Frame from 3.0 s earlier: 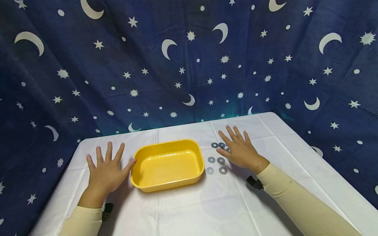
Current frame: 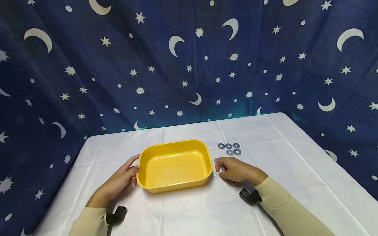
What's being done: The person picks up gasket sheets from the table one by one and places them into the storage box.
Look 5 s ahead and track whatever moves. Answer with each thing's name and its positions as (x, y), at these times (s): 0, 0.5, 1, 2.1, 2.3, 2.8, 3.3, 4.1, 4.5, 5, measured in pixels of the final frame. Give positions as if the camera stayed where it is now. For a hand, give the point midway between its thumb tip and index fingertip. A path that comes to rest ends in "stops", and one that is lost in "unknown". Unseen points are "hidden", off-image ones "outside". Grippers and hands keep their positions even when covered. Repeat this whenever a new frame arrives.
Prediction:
metal washer gasket: (217, 173) (216, 173) (216, 174) (220, 165) (219, 162) (216, 158) (208, 162) (199, 165) (192, 164) (183, 166)
right hand: (219, 175) (216, 177) (217, 176) (222, 166) (221, 163) (217, 159) (208, 163) (200, 167) (191, 166) (184, 167)

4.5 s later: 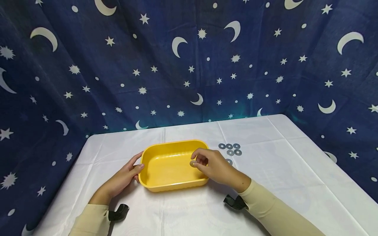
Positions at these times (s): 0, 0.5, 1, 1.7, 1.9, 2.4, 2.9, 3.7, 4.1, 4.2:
metal washer gasket: (193, 163) (185, 165) (185, 171) (187, 172) stops
right hand: (192, 165) (185, 166) (184, 171) (186, 172) (187, 172) (187, 169) (185, 163) (207, 157) (215, 154) (216, 153)

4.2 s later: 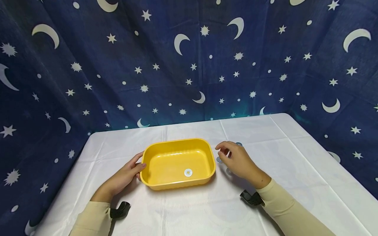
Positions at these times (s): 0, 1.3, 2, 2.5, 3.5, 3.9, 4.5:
metal washer gasket: (220, 159) (220, 159) (220, 159) (220, 160) (221, 165) stops
right hand: (218, 152) (221, 157) (221, 161) (222, 163) (224, 168) stops

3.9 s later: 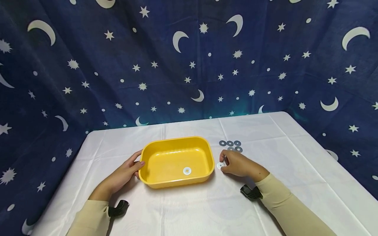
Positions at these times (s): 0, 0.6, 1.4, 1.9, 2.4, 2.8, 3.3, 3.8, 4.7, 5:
metal washer gasket: (220, 165) (220, 166) (219, 165) (217, 157) (215, 153) (211, 153) (199, 152) (193, 151) (189, 162) (190, 164)
right hand: (223, 167) (221, 166) (221, 164) (218, 157) (218, 153) (213, 152) (200, 152) (193, 152) (189, 162) (191, 163)

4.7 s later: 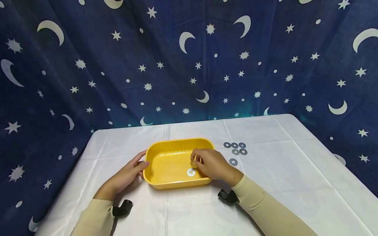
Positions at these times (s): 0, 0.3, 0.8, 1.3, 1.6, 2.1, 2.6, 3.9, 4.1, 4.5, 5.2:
metal washer gasket: (194, 164) (195, 166) (196, 167) (197, 167) (197, 168) (197, 170) (197, 173) stops
right hand: (194, 164) (196, 165) (198, 166) (198, 166) (198, 166) (197, 167) (197, 167) (206, 149) (209, 147) (213, 146) (217, 146)

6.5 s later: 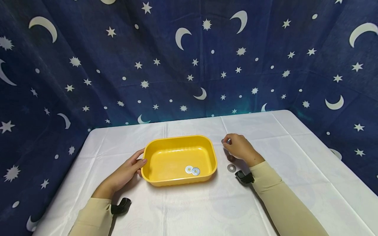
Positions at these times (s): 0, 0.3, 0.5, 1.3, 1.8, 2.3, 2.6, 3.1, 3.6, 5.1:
metal washer gasket: (233, 148) (233, 148) (233, 148) (233, 148) (234, 148) (234, 148) (234, 148) (231, 147) (226, 145) (207, 145)
right hand: (225, 145) (228, 145) (231, 145) (235, 148) (235, 149) (236, 149) (235, 148) (233, 146) (227, 144) (209, 144)

